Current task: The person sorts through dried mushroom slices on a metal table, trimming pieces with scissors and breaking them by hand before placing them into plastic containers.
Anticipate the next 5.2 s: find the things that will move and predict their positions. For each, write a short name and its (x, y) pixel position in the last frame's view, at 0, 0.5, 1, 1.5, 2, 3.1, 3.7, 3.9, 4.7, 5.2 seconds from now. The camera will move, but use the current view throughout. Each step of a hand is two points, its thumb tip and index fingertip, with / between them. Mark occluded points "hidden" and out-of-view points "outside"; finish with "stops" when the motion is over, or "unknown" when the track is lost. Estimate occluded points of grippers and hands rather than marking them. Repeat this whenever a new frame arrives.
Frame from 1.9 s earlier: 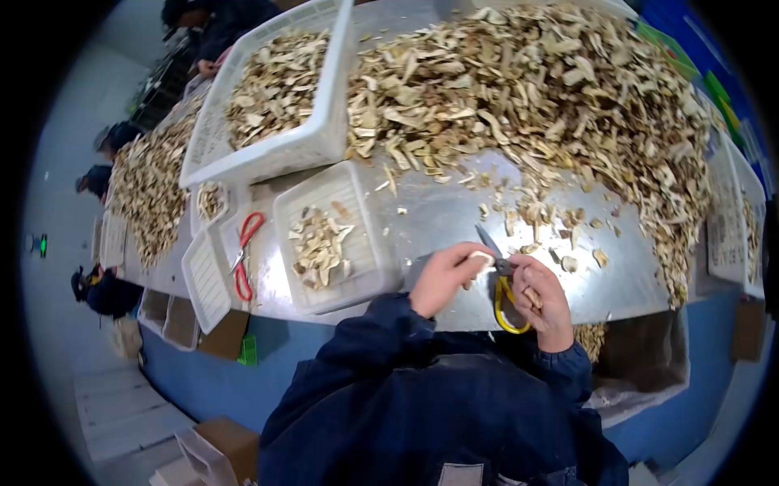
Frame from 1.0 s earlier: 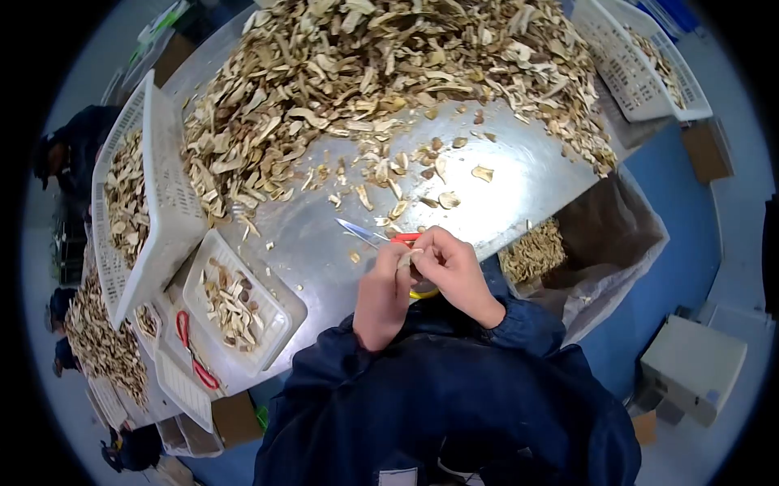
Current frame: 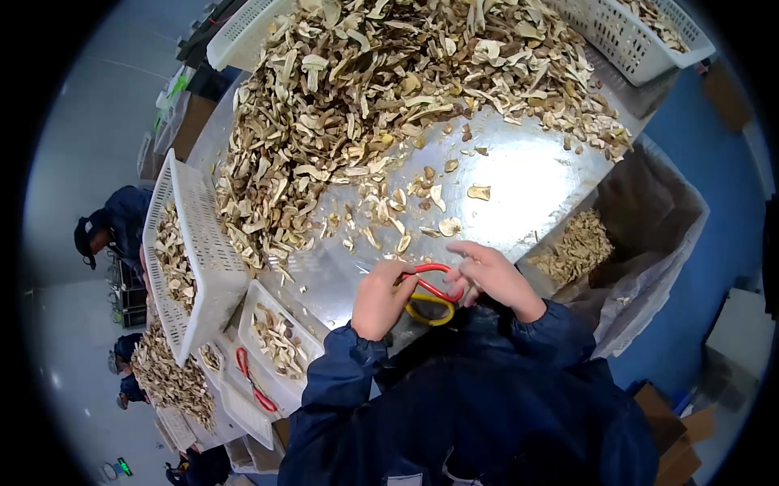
handful of dried mushroom slices: hidden hidden (487, 247) (495, 242) (497, 237) (454, 239) (480, 272) (477, 280) (491, 249) (438, 156)
left hand: (415, 278)/(411, 271) (427, 203)/(423, 195) (433, 167)/(429, 161) (458, 166)/(451, 161) (450, 183)/(447, 179) (398, 218)/(398, 208) (404, 223)/(400, 211) (405, 233)/(385, 205) (366, 163)/(366, 143) (372, 154)/(368, 141)
right hand: (465, 263)/(450, 249) (479, 228)/(466, 222) (488, 218)/(469, 232) (500, 208)/(479, 219) (500, 204)/(485, 212) (451, 198)/(424, 212) (469, 239)/(463, 251) (466, 246)/(461, 261) (480, 213)/(477, 231) (423, 122)/(424, 137)

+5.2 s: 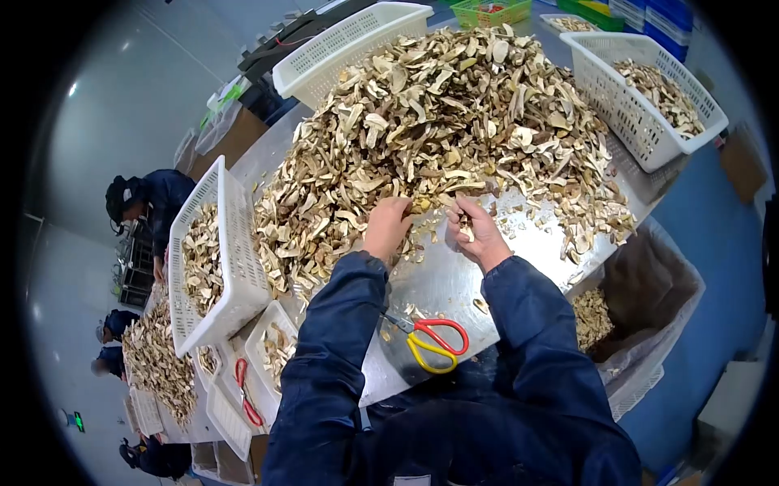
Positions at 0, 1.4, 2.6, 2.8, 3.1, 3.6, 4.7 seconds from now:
left hand: (410, 214)/(409, 203) (410, 252)/(411, 237) (404, 246)/(409, 240) (410, 276)/(405, 272) (365, 260)/(369, 250) (373, 268)/(371, 260) (421, 235)/(405, 234)
right hand: (459, 195)/(458, 208) (476, 185)/(472, 197) stops

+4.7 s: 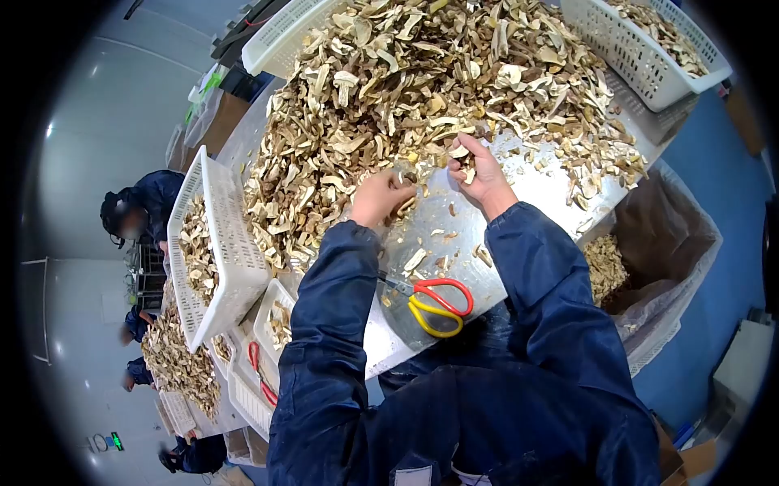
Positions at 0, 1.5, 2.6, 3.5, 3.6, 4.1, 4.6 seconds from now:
handful of dried mushroom slices: (464, 162) (459, 175) (463, 174) (463, 174) (463, 174) (437, 206) (428, 205)
cream and brown mushroom piece: hidden hidden (396, 220) (396, 220) (396, 220) (404, 204) (411, 190)
left hand: (411, 191)/(394, 192) (334, 195)/(332, 182) (357, 192)/(363, 188) (380, 229)/(374, 228) (388, 231)/(378, 227) (397, 208)/(404, 219) (415, 200)/(421, 206)
right hand: (461, 134)/(459, 145) (442, 147)/(433, 147) (447, 143)/(440, 146) (448, 143)/(440, 145) (447, 143)/(439, 145) (412, 195)/(408, 194) (411, 190)/(416, 194)

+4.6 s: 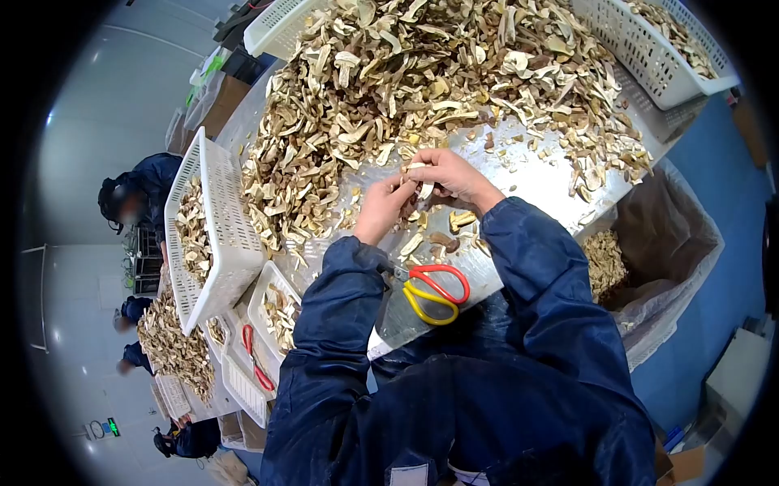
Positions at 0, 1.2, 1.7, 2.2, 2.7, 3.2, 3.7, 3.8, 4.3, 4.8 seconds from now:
handful of dried mushroom slices: (427, 188) (439, 181) (459, 158) (458, 161) (457, 161) (435, 188) (443, 190) (443, 191) (448, 174) (450, 170)
short cream mushroom slice: hidden hidden (410, 210) (417, 207) (424, 204) (406, 173) (415, 172) (415, 173) hidden hidden
left hand: (414, 183)/(419, 190) (411, 176)/(423, 182) (369, 190)/(371, 184) (415, 194)/(407, 182) (415, 210)/(411, 204) (403, 182)/(403, 180) (414, 186)/(412, 188) (413, 188)/(413, 188) (407, 246)/(402, 234) (392, 233)/(408, 236)
right hand: (410, 173)/(415, 177) (420, 165)/(421, 174) (450, 128)/(443, 136) (446, 131)/(443, 135) (443, 134)/(442, 136) (413, 170)/(411, 171) (416, 171)/(417, 179) (415, 172)/(417, 180) (426, 149)/(417, 145) (430, 147)/(421, 143)

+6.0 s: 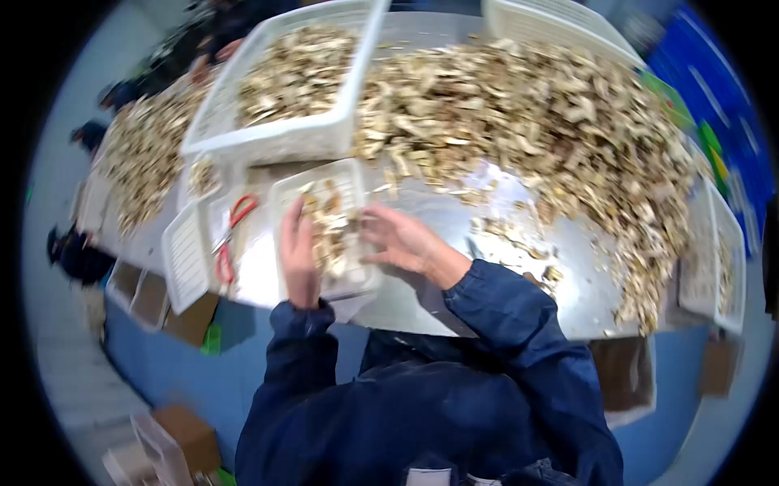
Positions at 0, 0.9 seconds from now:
left hand: (310, 214)/(315, 193) (478, 183)/(499, 175)
right hand: (374, 207)/(358, 215) (551, 207)/(547, 201)

